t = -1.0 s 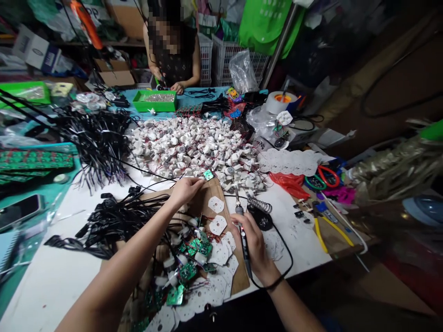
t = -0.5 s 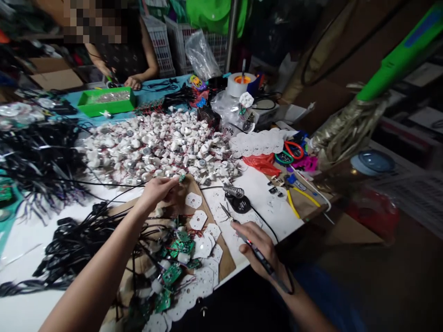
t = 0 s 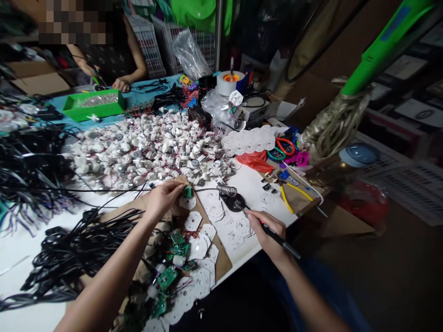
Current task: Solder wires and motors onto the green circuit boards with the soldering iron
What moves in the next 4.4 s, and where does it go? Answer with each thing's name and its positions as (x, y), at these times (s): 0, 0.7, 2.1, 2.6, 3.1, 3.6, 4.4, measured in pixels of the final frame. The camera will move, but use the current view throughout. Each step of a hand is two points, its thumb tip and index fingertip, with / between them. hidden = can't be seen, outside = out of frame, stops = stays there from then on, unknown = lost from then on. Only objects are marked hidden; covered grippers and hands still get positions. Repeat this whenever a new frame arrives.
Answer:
soldering iron: (270, 232) (269, 231) (209, 228) (215, 228) (213, 227) (210, 231) (214, 225)
green circuit board with black cable: (188, 192) (186, 194) (174, 214) (175, 217) stops
left hand: (185, 185)/(185, 188) (191, 183)/(185, 184) (183, 196)/(180, 200) (184, 198)/(181, 207) (184, 199)/(182, 207) (182, 200)/(183, 207) (184, 199)/(185, 201)
right hand: (251, 214)/(244, 212) (251, 214)/(244, 210) (197, 219)/(192, 206) (202, 217)/(194, 209) (200, 216)/(193, 210) (200, 219)/(190, 214) (205, 217)/(197, 210)

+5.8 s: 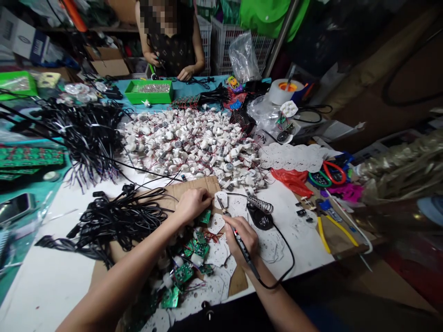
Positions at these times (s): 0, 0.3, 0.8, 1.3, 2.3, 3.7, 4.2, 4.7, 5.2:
soldering iron: (238, 238) (239, 238) (240, 236) (249, 236) (249, 237) (244, 237) stops
small white motor with wires: hidden hidden hidden (226, 168) (201, 181) (209, 191) stops
left hand: (209, 198)/(209, 200) (208, 198)/(209, 200) (210, 188)/(207, 191) (222, 175)/(220, 169) (210, 173)/(201, 173) (214, 198)/(213, 194) stops
right hand: (229, 225)/(222, 216) (231, 225)/(223, 215) (233, 226)/(226, 217) (242, 227)/(237, 216) (243, 227)/(237, 216) (235, 225)/(228, 217) stops

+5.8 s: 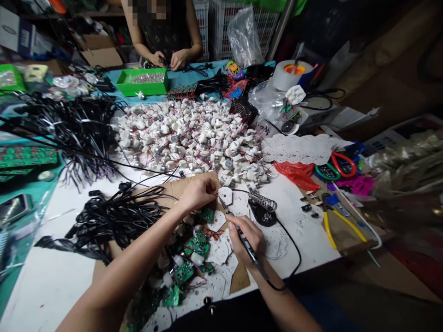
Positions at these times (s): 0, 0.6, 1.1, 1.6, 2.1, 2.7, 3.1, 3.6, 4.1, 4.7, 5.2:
soldering iron: (242, 234) (248, 233) (252, 232) (246, 226) (231, 216) (244, 239) (303, 277) (303, 274) (301, 270) (279, 265) (249, 238)
green circuit board with black cable: (207, 215) (205, 220) (204, 224) (202, 228) stops
green circuit board with black cable: hidden hidden hidden hidden (178, 172) (193, 187) (192, 188) (190, 190) (192, 187) hidden hidden
left hand: (214, 195)/(213, 192) (213, 203)/(215, 202) (216, 221)/(217, 224) (174, 176)/(184, 178) (182, 175)/(179, 180) (190, 196)/(196, 195) (192, 191)/(187, 192) (195, 191)/(195, 189) (196, 183)/(192, 180) (206, 187)/(205, 186) (209, 193)/(208, 196)
right hand: (233, 223)/(225, 217) (240, 224)/(234, 214) (245, 223)/(238, 213) (242, 220)/(233, 210) (231, 208)/(218, 197) (236, 231)/(230, 221) (283, 247)/(280, 239) (284, 242)/(280, 235) (283, 240)/(279, 235) (263, 241)/(260, 235) (235, 220)/(230, 215)

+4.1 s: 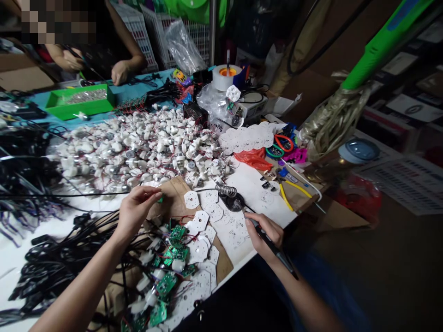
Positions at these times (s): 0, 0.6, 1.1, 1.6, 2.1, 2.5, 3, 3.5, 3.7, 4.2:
soldering iron: (266, 238) (246, 240) (220, 228) (216, 229) (212, 228) (211, 231) (216, 228) stops
left hand: (162, 193)/(159, 192) (173, 195)/(174, 194) (180, 199)/(180, 203) (178, 203)/(180, 206) (179, 204)/(180, 206) (179, 203)/(180, 206) (163, 196)/(165, 190) (177, 203)/(180, 204) (178, 204)/(182, 204) (181, 207)/(183, 209)
right hand: (249, 219)/(245, 216) (232, 226)/(226, 221) (206, 217)/(200, 213) (202, 219)/(196, 215) (200, 220)/(194, 217) (200, 222)/(192, 219) (205, 218)/(198, 214) stops

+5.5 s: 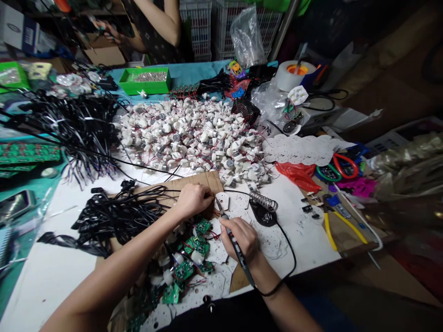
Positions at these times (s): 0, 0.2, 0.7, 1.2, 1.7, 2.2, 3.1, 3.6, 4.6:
soldering iron: (235, 243) (238, 239) (252, 241) (262, 243) (258, 243) (255, 240) (250, 238) (240, 233) (234, 230)
small white motor with wires: hidden hidden hidden (229, 164) (203, 180) (202, 191) (187, 205) hidden hidden
left hand: (210, 196)/(209, 197) (210, 195)/(209, 197) (212, 193)/(212, 193) (230, 184)/(228, 181) (210, 187)/(204, 186) (201, 183)/(194, 187) (198, 187)/(195, 188) (202, 192)/(200, 196) (202, 193)/(201, 196)
right hand: (226, 225)/(219, 220) (228, 224)/(223, 218) (241, 225)/(238, 217) (252, 227)/(251, 223) (248, 225)/(246, 219) (245, 224)/(243, 218) (240, 224)/(236, 217) (228, 220)/(222, 214) (223, 218)/(218, 213)

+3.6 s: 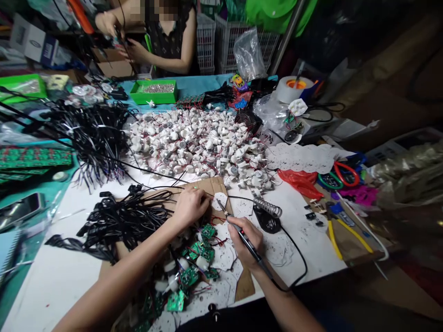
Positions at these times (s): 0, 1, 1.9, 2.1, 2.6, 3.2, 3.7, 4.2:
soldering iron: (245, 239) (239, 236) (241, 236) (241, 236) (240, 237) (241, 237) (289, 255) (317, 232)
left hand: (206, 198)/(204, 202) (207, 199)/(205, 202) (204, 199)/(204, 200) (204, 198)/(204, 200) (205, 198)/(204, 200) (205, 198)/(204, 200) (156, 199)/(154, 198) outside
right hand: (232, 225)/(227, 219) (228, 224)/(223, 219) (230, 224)/(224, 219) (229, 224)/(224, 219) (228, 224)/(223, 219) (230, 225)/(224, 220) (270, 232)/(262, 226) (291, 211)/(287, 212)

